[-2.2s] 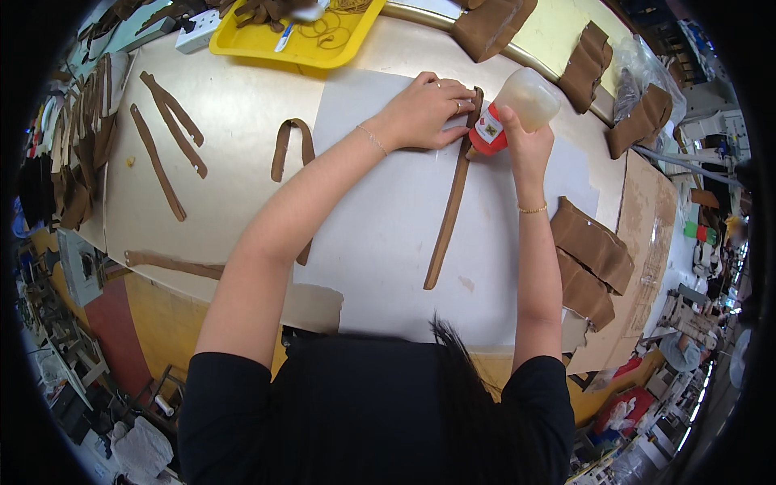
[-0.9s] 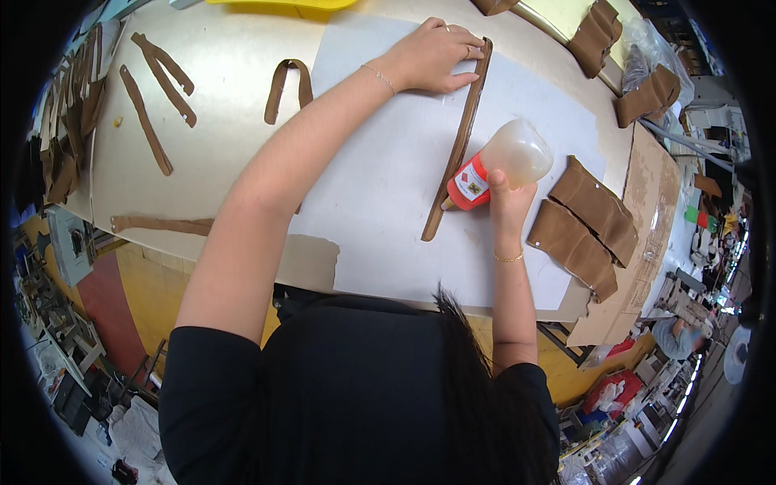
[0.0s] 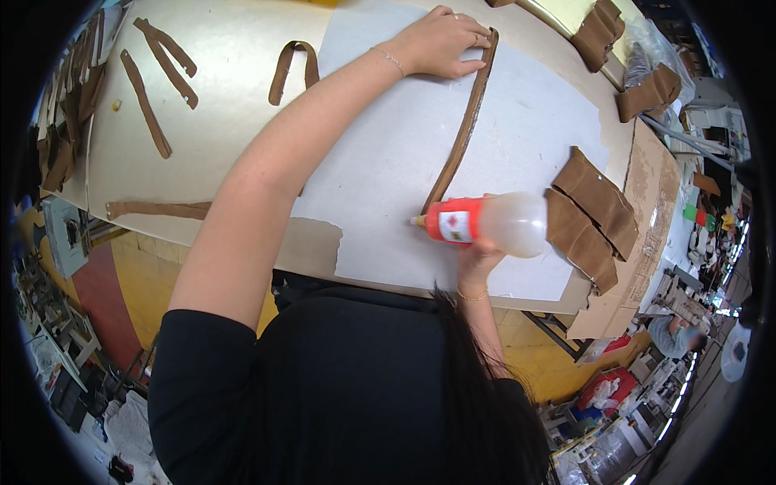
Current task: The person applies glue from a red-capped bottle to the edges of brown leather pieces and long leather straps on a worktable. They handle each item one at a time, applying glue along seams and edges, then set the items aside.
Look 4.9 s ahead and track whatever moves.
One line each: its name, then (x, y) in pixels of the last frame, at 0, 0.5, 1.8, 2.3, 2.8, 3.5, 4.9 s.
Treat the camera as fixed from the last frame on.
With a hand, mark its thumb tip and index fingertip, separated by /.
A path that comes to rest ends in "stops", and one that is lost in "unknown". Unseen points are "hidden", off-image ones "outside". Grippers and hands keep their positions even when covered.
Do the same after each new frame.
red-capped glue bottle: (487, 222) (610, 206) (583, 191) (575, 187) (579, 182) (571, 157) (568, 151)
long brown leather strap: (467, 129) (467, 129) (457, 108) outside stops
long brown leather strap: (312, 75) (312, 75) (312, 75) (312, 75) (312, 75) (302, 92) (395, 139)
left hand: (479, 63)/(485, 44) (471, 31)/(467, 20) (467, 21)/(463, 19) outside (273, 34)/(270, 33) (259, 70)/(264, 67) (364, 61)/(373, 48)
right hand: (495, 243)/(500, 195) (632, 223)/(608, 181) (609, 205)/(580, 173) (600, 202)/(572, 170) (607, 193)/(577, 164) (605, 172)/(568, 137) (601, 162)/(571, 133)

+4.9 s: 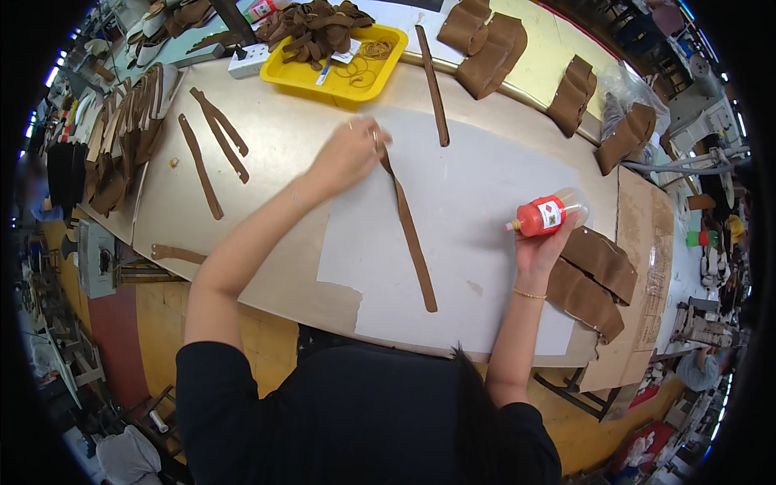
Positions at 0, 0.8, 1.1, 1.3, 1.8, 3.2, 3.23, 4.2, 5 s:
red-capped glue bottle: (550, 213) (559, 220) (563, 223) (563, 222) (566, 223) (430, 101) (422, 99) (405, 99) (415, 124)
long brown leather strap: (406, 221) (400, 213) (403, 220) (404, 219) (403, 214) (425, 227) stops
left hand: (380, 156)/(386, 145) (424, 307)/(426, 300) (424, 298)/(425, 289) (417, 308)/(419, 301) (432, 250)/(433, 258) (389, 197)/(386, 167) stops
right hand: (580, 215)/(552, 197) (590, 226)/(560, 204) (593, 228)/(564, 207) (593, 227)/(563, 207) (596, 231)/(567, 209) (410, 112)/(421, 98) (400, 112)/(413, 97) (382, 114)/(399, 96) (391, 137)/(408, 120)

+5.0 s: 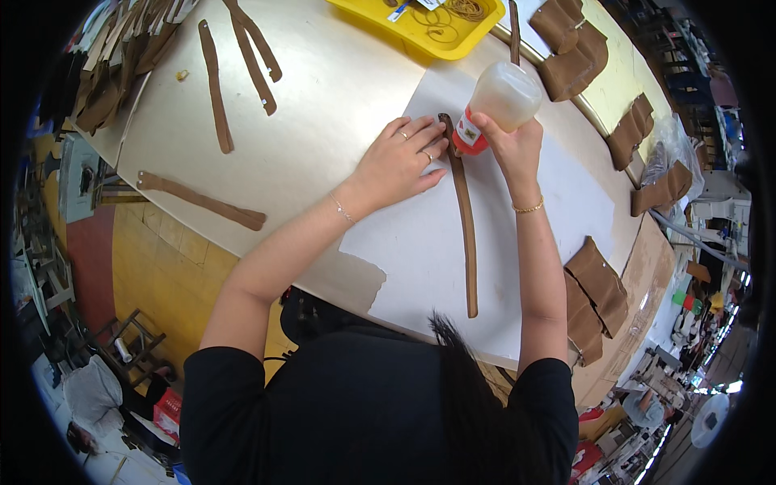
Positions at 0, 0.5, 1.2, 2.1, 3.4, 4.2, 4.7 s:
red-capped glue bottle: (496, 108) (506, 153) (515, 224) (517, 297) (597, 293) (581, 275) (572, 269)
long brown leather strap: (466, 211) (466, 211) (466, 211) (466, 211) (466, 211) (459, 193) (485, 58)
left hand: (439, 171)/(443, 144) (438, 166)/(443, 140) (436, 160)/(442, 135) (433, 162)/(441, 137) (435, 130)/(418, 107) (465, 106)/(460, 77) outside
right hand: (468, 113)/(486, 99) (477, 163)/(495, 145) (485, 236)/(503, 214) (488, 307)/(511, 285) (616, 309)/(599, 275) (603, 287)/(581, 259) (592, 281)/(575, 253)

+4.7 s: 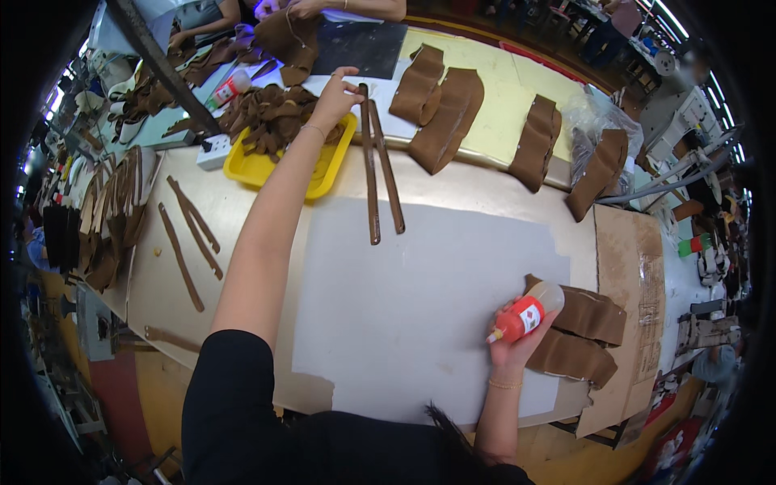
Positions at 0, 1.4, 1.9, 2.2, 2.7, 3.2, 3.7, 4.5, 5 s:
red-capped glue bottle: (527, 313) (590, 345) (582, 318) (574, 312) (576, 313) (579, 311) (579, 314) (506, 301) (502, 300)
left hand: (361, 100)/(357, 72) (494, 295)/(479, 307) (427, 311)/(428, 300) (425, 299)/(435, 285) (415, 303)/(440, 296) (419, 303)/(435, 306) (420, 306)/(433, 310) (395, 293)/(401, 274) (395, 295)/(393, 296)
right hand: (554, 313)/(524, 296) (610, 360)/(593, 324) (601, 330)/(578, 299) (597, 322)/(574, 292) (598, 327)/(575, 294) (599, 326)/(576, 293) (598, 327)/(576, 295) (538, 300)/(499, 284) (531, 298)/(495, 283)

